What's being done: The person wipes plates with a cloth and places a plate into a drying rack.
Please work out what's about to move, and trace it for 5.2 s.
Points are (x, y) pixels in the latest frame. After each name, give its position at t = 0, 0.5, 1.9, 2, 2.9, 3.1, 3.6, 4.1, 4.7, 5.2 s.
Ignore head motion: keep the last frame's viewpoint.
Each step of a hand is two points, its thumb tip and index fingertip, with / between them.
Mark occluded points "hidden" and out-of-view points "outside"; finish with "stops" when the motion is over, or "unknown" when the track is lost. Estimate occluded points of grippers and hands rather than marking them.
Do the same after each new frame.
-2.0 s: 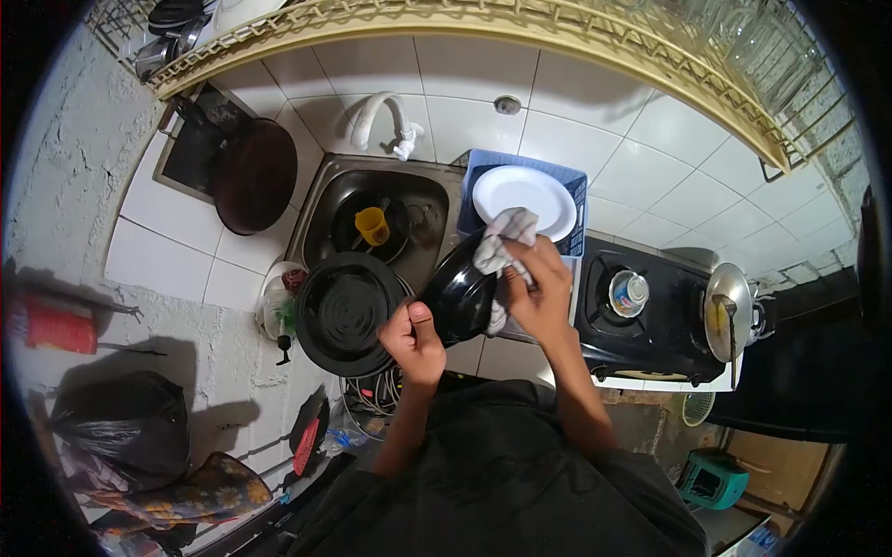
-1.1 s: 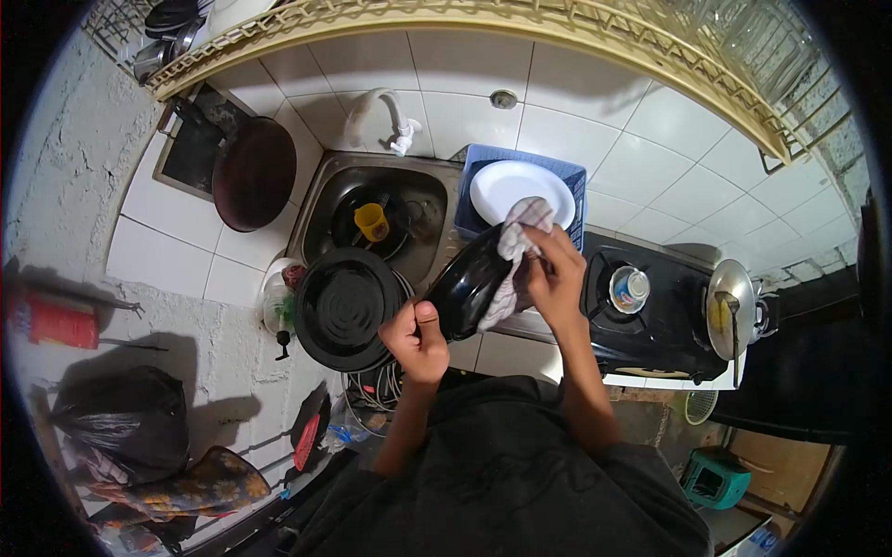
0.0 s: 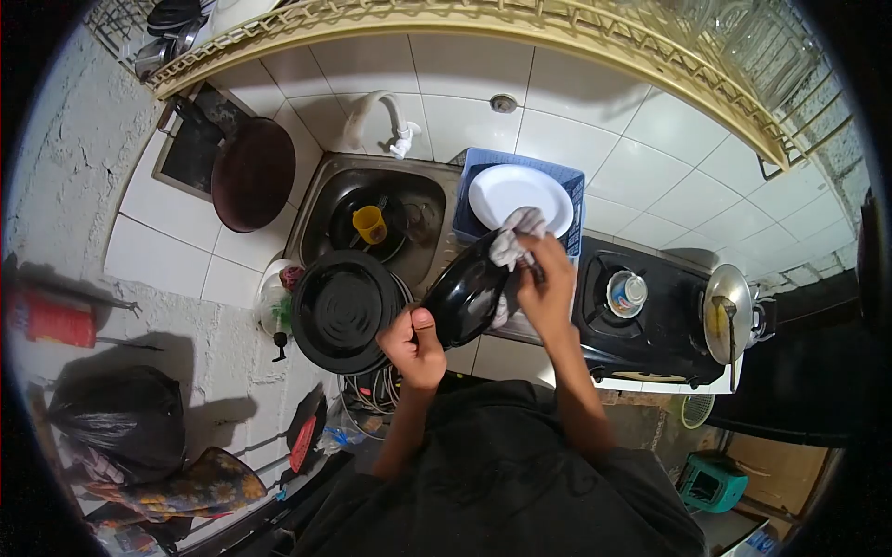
black plate: (467, 290) (455, 283) (455, 268) (455, 266) (452, 269) (450, 274) (446, 287) (437, 251) (501, 278) (528, 279)
checkered dish cloth: (516, 241) (532, 250) (477, 275) (476, 278) (509, 239) (497, 246) (518, 259) (474, 329) (528, 348) (496, 374)
left hand: (421, 301)/(419, 332) (394, 304)/(403, 329) (413, 307)/(416, 322) (411, 307)/(413, 322) (406, 313)/(415, 331) (399, 314)/(410, 334) (387, 324)/(399, 338) (406, 315)/(413, 340) (485, 345)/(500, 320) (432, 316)/(411, 275)
right hand: (530, 270)/(516, 238) (530, 253)/(533, 239) (485, 292)/(485, 266) (483, 299)/(476, 275) (512, 266)/(506, 237) (509, 269)/(496, 242) (519, 273)/(520, 249) (479, 328)/(489, 312) (569, 291)/(568, 260) (607, 298)/(594, 286)

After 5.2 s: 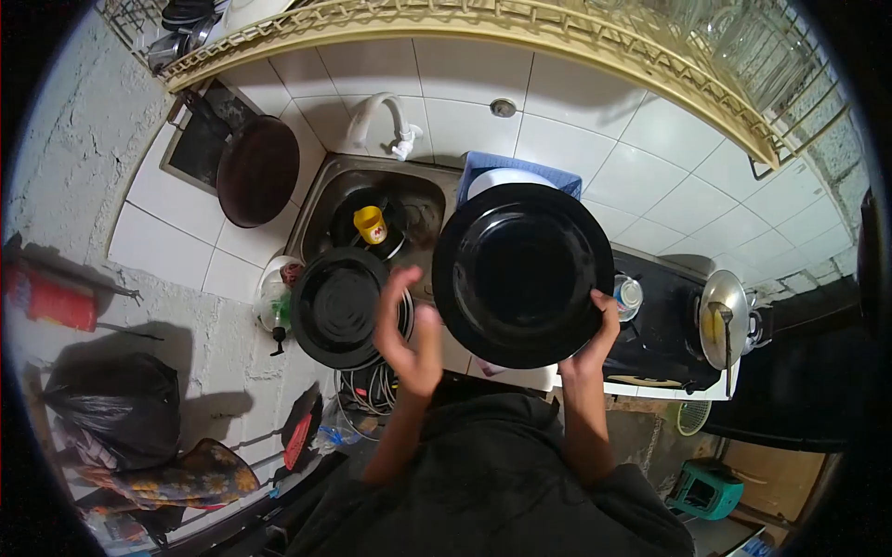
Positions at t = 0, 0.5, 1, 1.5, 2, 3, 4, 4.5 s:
black plate: (523, 276) (492, 268) (499, 267) (494, 280) (475, 278) (476, 277) (445, 272) (431, 261)
checkered dish cloth: (491, 368) (600, 285) (533, 268) (520, 270) (524, 255) (473, 288) (488, 281) (525, 300)
left hand: (429, 305)/(409, 267) (403, 272)/(425, 282) (444, 284)/(453, 271) (438, 291)/(444, 301) (424, 285)/(427, 266) (414, 297)/(427, 319) (373, 277)/(386, 301) (350, 267)/(375, 258)
right hand: (600, 295)/(587, 283) (638, 278)/(621, 252) (484, 294)/(465, 270) (486, 264)/(476, 240) (524, 244)/(520, 215) (457, 273)/(448, 259) (457, 321)/(438, 305) (532, 318)/(519, 294)

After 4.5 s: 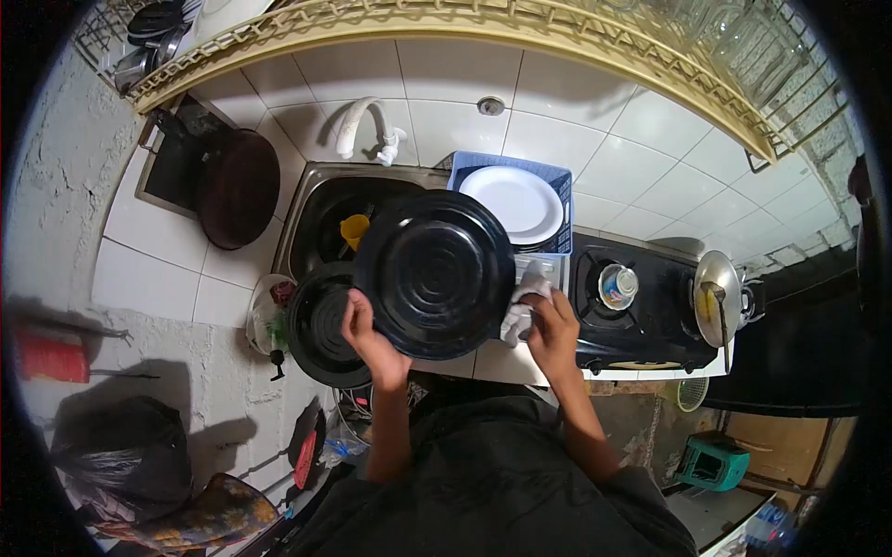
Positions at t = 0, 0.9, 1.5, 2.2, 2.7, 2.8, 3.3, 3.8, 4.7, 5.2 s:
black plate: (435, 274) (475, 292) (513, 237) (514, 207) (514, 206) (509, 200) stops
checkered dish cloth: (527, 301) (544, 330) (515, 301) (515, 301) (515, 301) (515, 301) (515, 301) (515, 301) (515, 295) (522, 295)
black plate: (334, 324) (334, 324) (334, 324) (334, 324) (334, 324) (334, 324) (334, 324) (342, 326) (393, 306) (426, 301)
left hand: (351, 290)/(377, 276) (389, 294)/(415, 290) (454, 228)/(457, 240) (466, 194)/(458, 201) (467, 194)/(457, 200) (462, 206)/(454, 209) (338, 345)/(326, 342) (315, 366)/(298, 368) (321, 349)/(326, 320) (344, 332)/(354, 301)
right hand: (540, 322)/(526, 300) (559, 309)/(538, 311) (572, 245)/(565, 245) (562, 213)/(564, 216) (565, 212)/(569, 215) (569, 222)/(571, 223) (503, 307)/(501, 304) (384, 303)/(393, 293) (484, 303)/(490, 279) (507, 295)/(512, 276)

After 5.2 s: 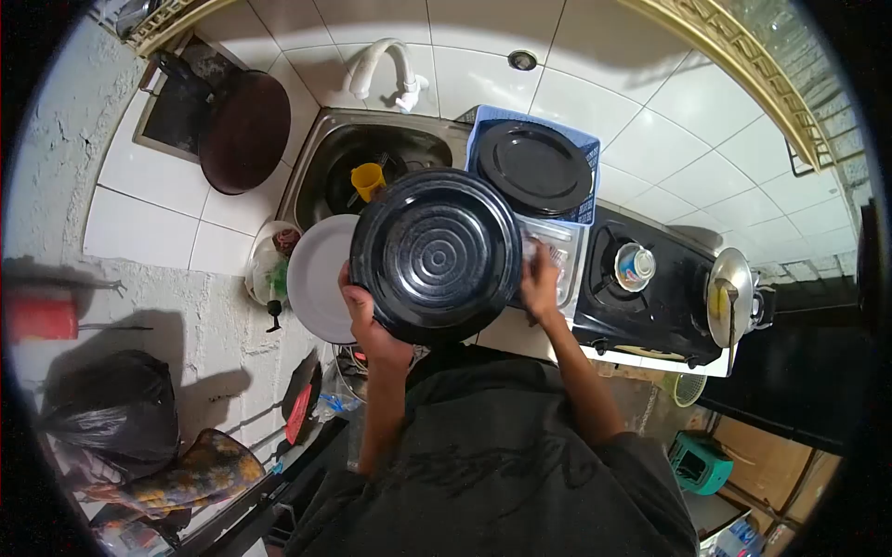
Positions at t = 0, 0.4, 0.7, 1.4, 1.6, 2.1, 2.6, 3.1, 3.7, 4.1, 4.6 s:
checkered dish cloth: (537, 262) (547, 217) (537, 214) (523, 222) (525, 211) (534, 221) (521, 216) (499, 219) (514, 216) (493, 228) (528, 219)
black plate: (436, 258) (476, 253) (483, 270) (471, 274) (480, 274) (485, 273) (470, 270) (481, 249) (483, 255) (484, 252) (475, 257)
left hand: (343, 286)/(357, 252) (407, 270)/(407, 248) (434, 266)/(434, 240) (431, 270)/(431, 239) (436, 280)/(434, 247) (450, 274)/(438, 235) (432, 280)/(431, 290) (432, 268)/(428, 281) (441, 269)/(440, 285) (431, 269)/(430, 242) (438, 257)/(433, 223)
right hand: (522, 261)/(529, 241) (543, 237)/(563, 202) (493, 258)/(481, 216) (484, 262)/(470, 232) (510, 240)/(504, 204) (502, 253)/(486, 224) (494, 227)/(493, 189) (470, 245)/(456, 206) (490, 230)/(498, 188) (470, 255)/(459, 215) (499, 221)/(508, 181)

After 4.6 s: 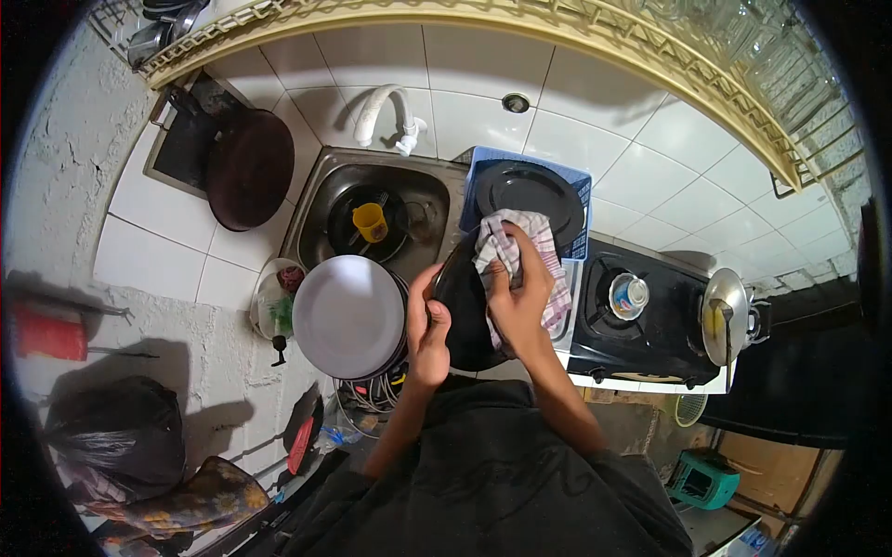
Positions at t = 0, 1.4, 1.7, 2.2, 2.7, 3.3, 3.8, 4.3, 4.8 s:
checkered dish cloth: (523, 260) (508, 247) (523, 250) (525, 264) (526, 270) (514, 297) (483, 328) (486, 320) (531, 250)
black plate: (474, 298) (483, 292) (492, 286) (501, 285) (510, 287) (486, 264) (486, 276) (450, 275) (477, 292)
left hand: (440, 299)/(434, 267) (452, 302)/(450, 263) (456, 301)/(459, 265) (438, 292)/(437, 256) (432, 283)/(443, 249) (384, 287)/(402, 241) (397, 298)/(407, 251) (350, 306)/(366, 257) (396, 307)/(404, 266)
right hand: (496, 265)/(503, 227) (505, 254)/(518, 220) (517, 252)/(534, 220) (493, 274)/(496, 236) (487, 287)/(485, 249) (479, 349)/(469, 305) (464, 364)/(453, 324) (486, 351)/(480, 318) (527, 282)/(535, 242)

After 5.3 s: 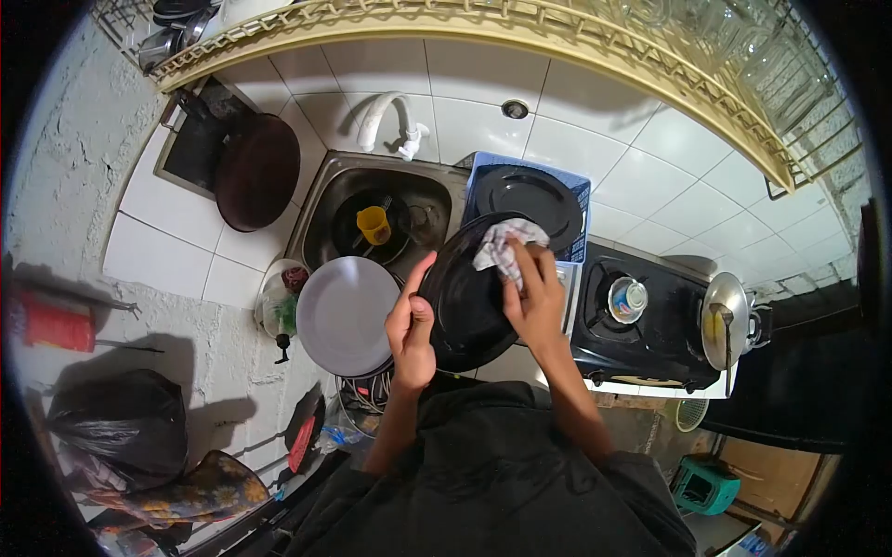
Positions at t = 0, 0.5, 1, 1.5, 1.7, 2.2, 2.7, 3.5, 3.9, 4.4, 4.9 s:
checkered dish cloth: (507, 246) (494, 255) (498, 258) (476, 278) (497, 262) (466, 306) (518, 280) (510, 267) (533, 236) (506, 237) (499, 256)
black plate: (475, 291) (482, 296) (480, 301) (496, 296) (487, 297) (500, 274) (473, 264) (497, 283) (499, 288) (496, 294) (500, 296)
left hand: (425, 292)/(423, 256) (440, 295)/(442, 259) (440, 302)/(440, 266) (441, 297)/(439, 260) (440, 298)/(438, 271) (415, 287)/(426, 256) (387, 281)/(390, 246) (425, 284)/(434, 251) (445, 286)/(446, 257) (460, 287)/(461, 257) (460, 296)/(458, 265)
right hand: (511, 279)/(511, 240) (496, 282)/(501, 244) (498, 279)/(504, 243) (487, 306)/(480, 270) (498, 276)/(502, 238) (470, 335)/(464, 288) (521, 317)/(516, 269) (514, 296)/(517, 253) (529, 259)/(544, 220) (515, 261)/(523, 219) (507, 277)/(514, 238)

